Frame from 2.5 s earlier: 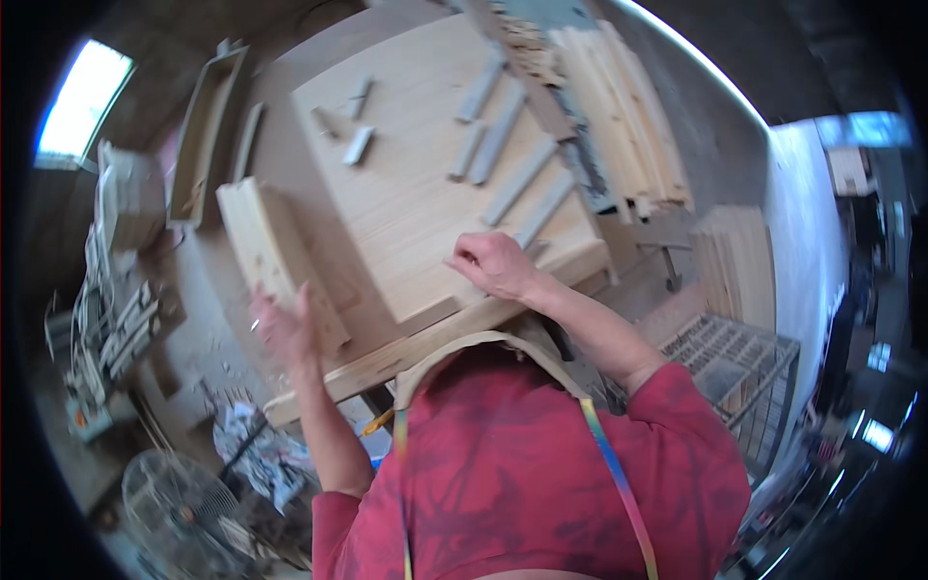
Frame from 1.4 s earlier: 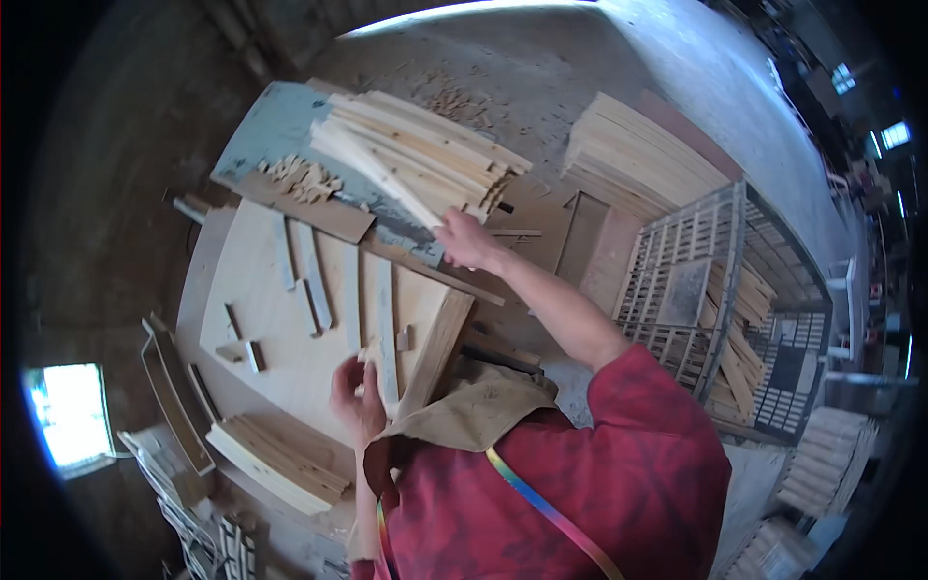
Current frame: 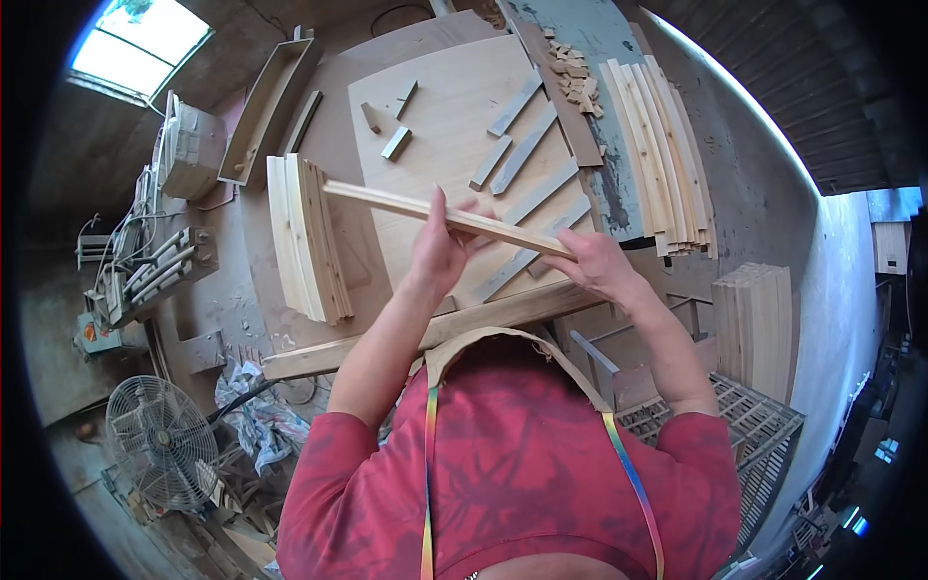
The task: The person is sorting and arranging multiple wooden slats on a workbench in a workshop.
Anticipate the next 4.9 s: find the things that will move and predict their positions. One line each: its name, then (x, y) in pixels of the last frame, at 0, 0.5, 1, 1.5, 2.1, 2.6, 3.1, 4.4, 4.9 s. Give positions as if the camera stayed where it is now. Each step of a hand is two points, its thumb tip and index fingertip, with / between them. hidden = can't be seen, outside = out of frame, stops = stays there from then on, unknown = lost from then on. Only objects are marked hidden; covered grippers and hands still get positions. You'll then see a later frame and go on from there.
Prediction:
pair of pale wooden slats: (447, 217) (488, 234) (504, 216) (500, 220) (496, 214) (473, 150) (477, 167) (521, 194) (503, 212)
left hand: (444, 193)/(478, 209) (492, 234)/(477, 233) (488, 221)/(484, 211) (518, 229)/(515, 202) (517, 221)/(513, 194) (498, 152)/(494, 129) (485, 178)/(476, 152) (491, 216)/(485, 219) (469, 243)/(465, 238)
right hand: (550, 263)/(562, 242) (585, 209)/(587, 210) (581, 148)/(582, 142) (582, 155)/(582, 152) (565, 250)/(570, 255) (528, 196)/(539, 204) (533, 219)/(544, 226) (591, 134)/(591, 129) (578, 142)/(580, 139)

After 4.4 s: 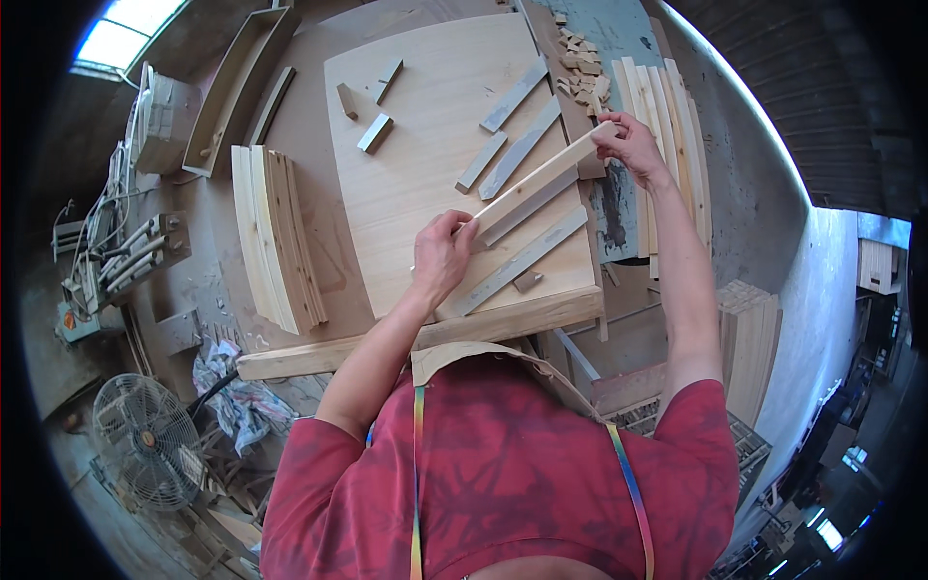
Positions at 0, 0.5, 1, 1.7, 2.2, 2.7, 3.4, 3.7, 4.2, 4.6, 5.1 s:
pair of pale wooden slats: (510, 200) (488, 216) (530, 233) (529, 238) (530, 228) (523, 229) (494, 257) (503, 257) (508, 241) (372, 174) (251, 217)
left hand: (475, 225)/(469, 225) (450, 251)/(446, 244) (492, 260)/(490, 254) (482, 277)/(483, 265) (495, 284)/(505, 251) (493, 279)/(500, 251) (488, 270)/(499, 248) (485, 279)/(494, 255) (485, 270)/(483, 242) (362, 211)/(361, 201) (250, 232)/(250, 232)
right hand: (594, 139)/(595, 131) (578, 144)/(581, 139) (629, 157)/(628, 151) (617, 172)/(623, 159) (612, 172)/(613, 160) (620, 167)/(612, 157) (676, 256)/(689, 245) (601, 287)/(604, 282) (568, 201)/(577, 199) (581, 201)/(577, 196) (550, 226)/(552, 224)

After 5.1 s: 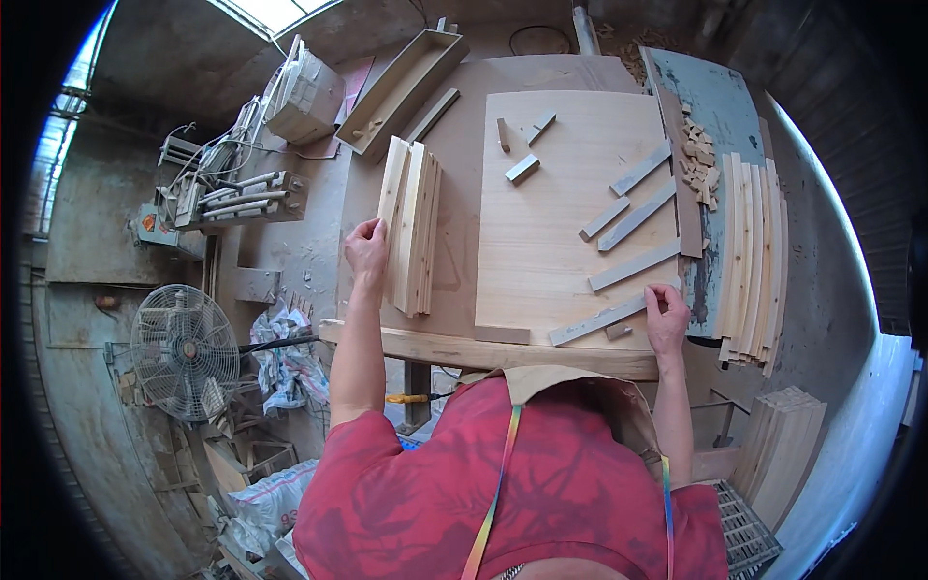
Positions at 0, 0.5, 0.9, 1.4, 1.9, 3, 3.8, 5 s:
pair of knotty wooden slats: hidden hidden (743, 240) (727, 241) (730, 236) (495, 197) (614, 274) (592, 270)
left hand: (382, 220)/(380, 220) (414, 236)/(382, 214) (418, 231)/(376, 210) (527, 258)/(509, 224) (583, 306)/(578, 273) (534, 197)/(539, 222) (573, 293)/(566, 289) (602, 286)/(608, 260)
right hand: (650, 291)/(652, 289) (672, 291)/(677, 287) (719, 303)/(738, 302) (710, 289)/(729, 292) (718, 286)/(728, 284) (544, 281)/(560, 268) (706, 242)/(700, 238) (634, 333)/(638, 343)

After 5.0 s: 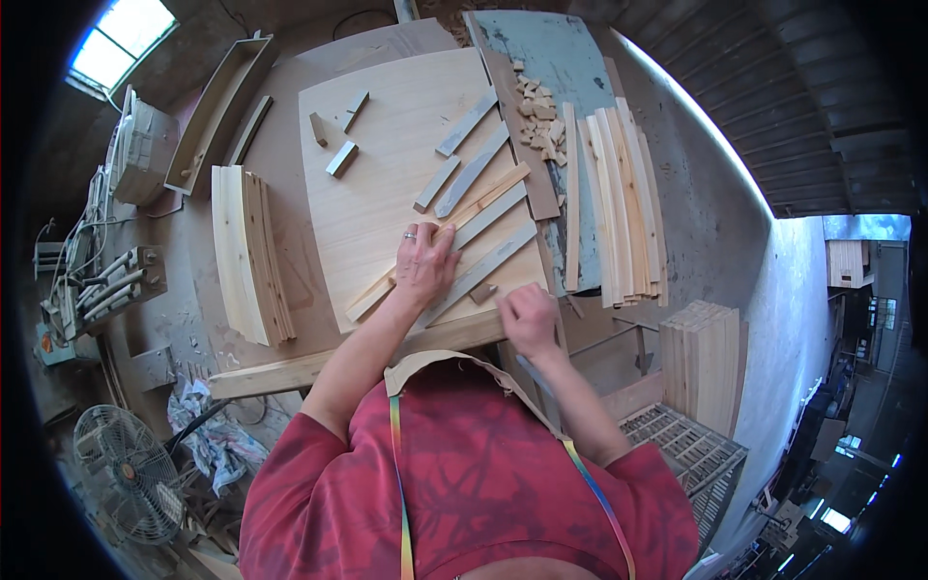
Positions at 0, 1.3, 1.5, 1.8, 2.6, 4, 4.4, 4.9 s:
pair of knotty wooden slats: (441, 241) (444, 218) (402, 163) (449, 229) (474, 265) (477, 248) (473, 252) (461, 265)
left hand: (456, 254)/(454, 226) (444, 223)/(431, 222) (417, 185)/(412, 186) (412, 234)/(419, 233) (429, 297)/(426, 293) (451, 303)/(454, 273) (450, 298)/(453, 271) (446, 297)/(451, 275)
right hand: (505, 290)/(513, 298) (495, 304)/(506, 312) (489, 281)/(498, 274) (569, 223)/(565, 206) (552, 197)/(558, 184) (566, 192)/(553, 178) (566, 184)/(563, 174) (601, 298)/(604, 297)

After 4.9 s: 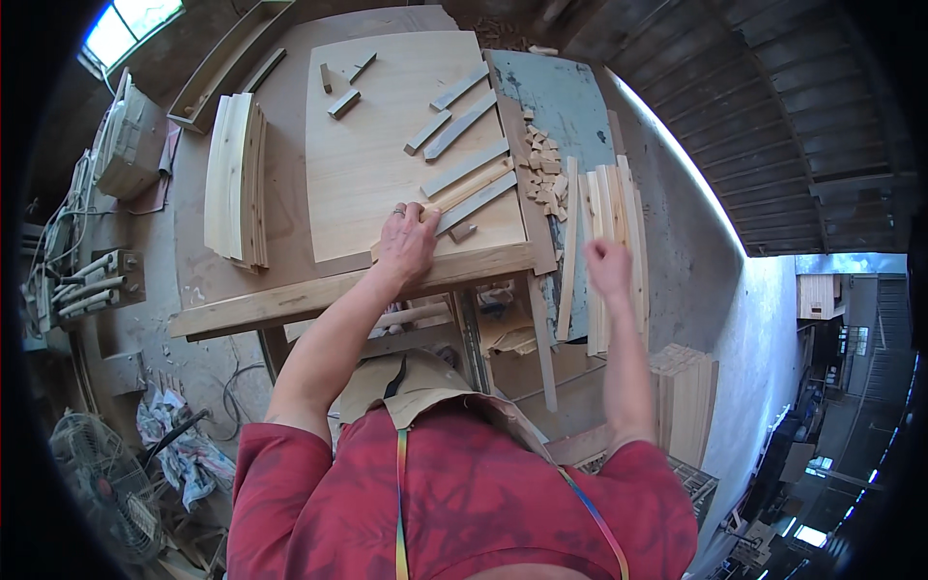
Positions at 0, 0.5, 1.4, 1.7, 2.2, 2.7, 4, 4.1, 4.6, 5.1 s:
pair of knotty wooden slats: (445, 203) (452, 192) (189, 166) (223, 175) (210, 188) (225, 168) (217, 169) stops
pair of light wooden slats: (571, 246) (571, 246) (547, 152) (558, 155) (559, 150) (574, 160) (467, 59) (417, 42) (346, 145) (420, 187)
left hand: (428, 237)/(435, 213) (432, 239)/(435, 205) (190, 178)/(190, 180) (213, 185)/(211, 191) (199, 193)/(198, 198) (243, 173)/(209, 174) (475, 66)/(446, 22) (468, 71)/(443, 35) (299, 99)/(326, 110) (412, 183)/(404, 175)
right hand: (586, 242)/(588, 244) (529, 189)/(531, 193) (549, 185)/(559, 180) (552, 198)/(563, 198) (566, 194)/(575, 191) (569, 201)/(582, 201) (428, 134)/(433, 129) (388, 157)/(397, 148) (450, 192)/(449, 186) (515, 159)/(517, 163)

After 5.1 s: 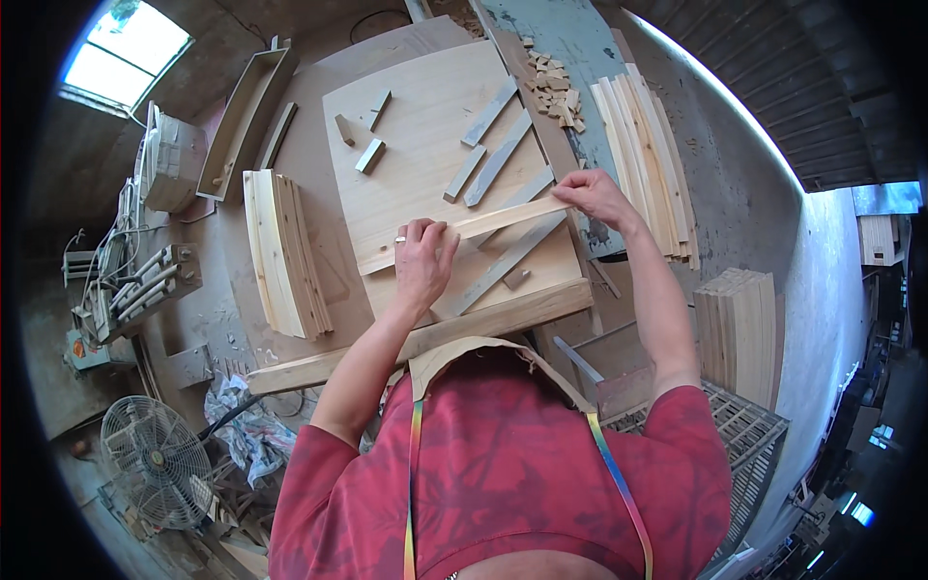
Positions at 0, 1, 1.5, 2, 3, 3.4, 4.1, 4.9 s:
pair of light wooden slats: (464, 231) (476, 221) (473, 228) (473, 231) (460, 215) (462, 220) (409, 175) (513, 225)
left hand: (455, 238)/(446, 229) (466, 235)/(468, 219) (487, 242)/(485, 214) (494, 240)/(488, 212) (490, 210)/(482, 189) (480, 216)/(464, 200) (435, 189)/(434, 189) (465, 257)/(460, 251)
right hand: (558, 194)/(560, 197) (551, 158)/(558, 151) (556, 160)/(560, 162) (557, 161)/(558, 164) (522, 254)/(532, 261) (525, 266)/(535, 274) (518, 251)/(527, 226) (605, 153)/(603, 147)

